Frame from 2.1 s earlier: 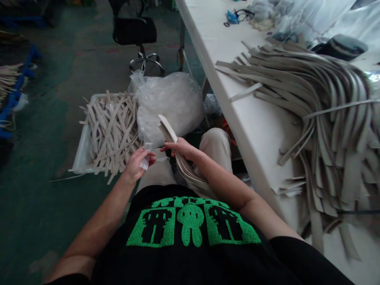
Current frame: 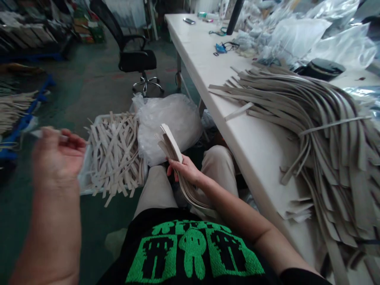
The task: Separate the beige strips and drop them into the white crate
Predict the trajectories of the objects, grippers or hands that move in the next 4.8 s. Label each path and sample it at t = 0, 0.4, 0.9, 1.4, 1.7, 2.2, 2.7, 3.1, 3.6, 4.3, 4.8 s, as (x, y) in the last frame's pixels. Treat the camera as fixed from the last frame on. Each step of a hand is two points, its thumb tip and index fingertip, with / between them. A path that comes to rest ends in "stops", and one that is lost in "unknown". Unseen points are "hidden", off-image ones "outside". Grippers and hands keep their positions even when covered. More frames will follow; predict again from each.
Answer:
bundle of beige strips: (177, 161) (175, 174) (169, 179) (170, 179) (170, 179) (169, 179) (170, 172) (163, 164) (161, 168) (166, 168) (181, 174)
single beige strip: hidden hidden hidden hidden hidden hidden (153, 173) (151, 174) (146, 177) (154, 178) (163, 182)
clear plastic sleeve: (45, 133) (130, 160) (130, 161) (131, 161) (132, 162) (132, 163) (126, 165) (123, 164) (122, 169) (139, 172) (121, 166)
left hand: (57, 127)/(67, 138) (128, 156)/(128, 160) (129, 156)/(129, 160) (131, 157)/(130, 163) (131, 158)/(133, 161) (135, 159)/(136, 165) (142, 164)/(144, 169) (139, 165)/(145, 167) (133, 167)/(143, 170) (130, 162)/(148, 165) (136, 164)/(144, 169)
right hand: (166, 161)/(167, 161) (163, 183)/(170, 186) (162, 191)/(169, 189) (164, 189)/(170, 189) (164, 190)/(170, 189) (164, 191)/(170, 189) (163, 185)/(167, 180) (154, 176)/(158, 174) (148, 180)/(155, 178) (154, 179)/(159, 178) (172, 185)/(180, 188)

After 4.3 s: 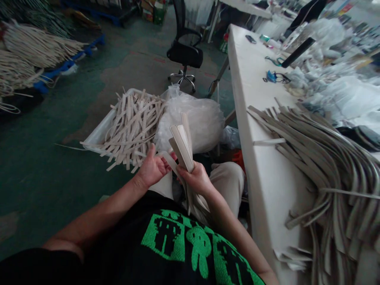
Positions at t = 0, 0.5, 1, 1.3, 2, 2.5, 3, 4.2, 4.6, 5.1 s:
bundle of beige strips: (188, 162) (199, 174) (208, 186) (206, 184) (198, 187) (196, 183) (200, 193) (205, 180) (209, 180) (223, 186)
single beige strip: (174, 166) (180, 173) (190, 184) (190, 184) (186, 191) (183, 187) (188, 198) (187, 185) (197, 196) (170, 192)
clear plastic sleeve: (163, 155) (150, 143) (166, 162) (169, 164) (166, 173) (165, 174) (168, 176) (175, 170) (175, 171) (154, 177)
left hand: (160, 143)/(172, 153) (164, 147)/(166, 154) (180, 172)/(179, 170) (185, 178)/(182, 179) (183, 189)/(178, 188) (185, 191)/(183, 187) (185, 190)/(181, 187) (182, 178)/(178, 175) (184, 177)/(180, 177) (124, 142)/(131, 137)
right hand: (176, 167)/(178, 168) (187, 180)/(192, 186) (197, 190)/(201, 196) (194, 187)/(198, 193) (189, 192)/(194, 197) (187, 190)/(190, 194) (190, 197)/(193, 200) (188, 189)/(186, 186) (189, 186)/(190, 187) (211, 196)/(207, 196)

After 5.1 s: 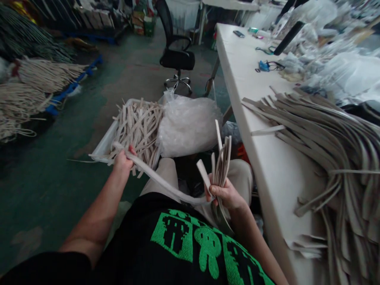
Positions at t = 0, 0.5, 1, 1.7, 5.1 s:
bundle of beige strips: (220, 178) (200, 159) (209, 159) (223, 155) (215, 151)
single beige strip: (172, 191) (189, 161) (187, 169) (180, 167) hidden
clear plastic sleeve: (156, 178) (161, 183) (166, 189) (167, 169) hidden
right hand: (209, 189)/(207, 190) (188, 160)/(190, 166) (199, 156)/(199, 160) (213, 149)/(216, 158) (208, 146)/(204, 155)

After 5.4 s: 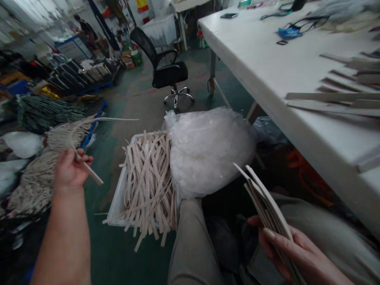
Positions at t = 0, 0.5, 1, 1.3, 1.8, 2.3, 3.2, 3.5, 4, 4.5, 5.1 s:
bundle of beige strips: (277, 226) (276, 228) (273, 222) (270, 223) (214, 212) (201, 218) (229, 233) (234, 229) (269, 216) (253, 226) (261, 210)
single beige strip: (83, 123) (145, 182) (147, 187) (147, 182) (181, 222) (235, 281) (213, 252) (214, 232) outside (227, 284) (215, 246)
clear plastic sleeve: (83, 123) (145, 176) (147, 180) (147, 176) (180, 205) (235, 281) (207, 239) (210, 228) outside outside (218, 269)
left hand: (77, 149)/(74, 154) (149, 193)/(147, 194) (150, 196)/(149, 196) (150, 192)/(149, 192) (184, 232)/(184, 229) (170, 202)/(184, 203) (192, 211)/(196, 203) (215, 227)/(211, 215) (241, 277)/(229, 269) (250, 265)/(231, 243) (218, 268)/(209, 251)
right hand: (262, 226)/(250, 225) (259, 225)/(250, 225) (257, 224)/(248, 224) (254, 224)/(253, 234) (192, 199)/(195, 201) (192, 234)/(189, 224) (209, 258)/(217, 247) (215, 249)/(225, 250) (249, 212)/(249, 215) (230, 234)/(241, 238) (237, 203)/(250, 214)

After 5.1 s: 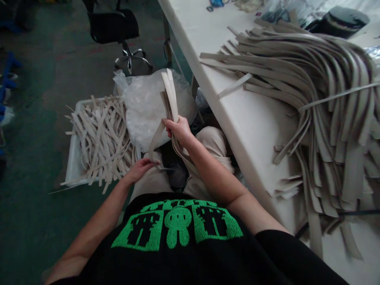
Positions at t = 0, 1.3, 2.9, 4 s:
bundle of beige strips: (174, 120) (147, 156) (143, 150) (150, 138)
single beige strip: (153, 149) (112, 197) (141, 172) (127, 173)
clear plastic sleeve: (154, 159) (103, 202) (145, 176) (128, 176)
left hand: (157, 164)/(153, 159) (51, 196)/(64, 190) (129, 145)/(132, 147) (139, 163)/(137, 165)
right hand: (162, 119)/(168, 123) (146, 167)/(146, 165) (136, 160)/(138, 158) (140, 146)/(144, 144)

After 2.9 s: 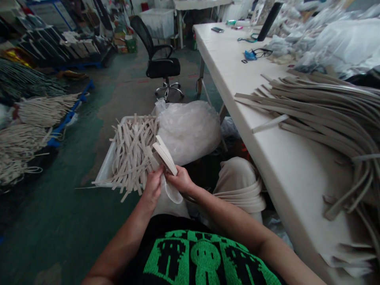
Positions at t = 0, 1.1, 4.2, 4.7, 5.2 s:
bundle of beige strips: (172, 169) (183, 159) (194, 148) (189, 150) (182, 154)
single beige strip: (167, 190) (156, 188) hidden hidden hidden
clear plastic sleeve: (170, 195) (156, 191) hidden hidden hidden
left hand: (164, 162)/(164, 164) (169, 181)/(165, 182) unknown
right hand: (165, 177)/(166, 175) (173, 164)/(176, 164) (183, 149)/(185, 150) (180, 153)/(182, 153) (175, 157)/(176, 157)

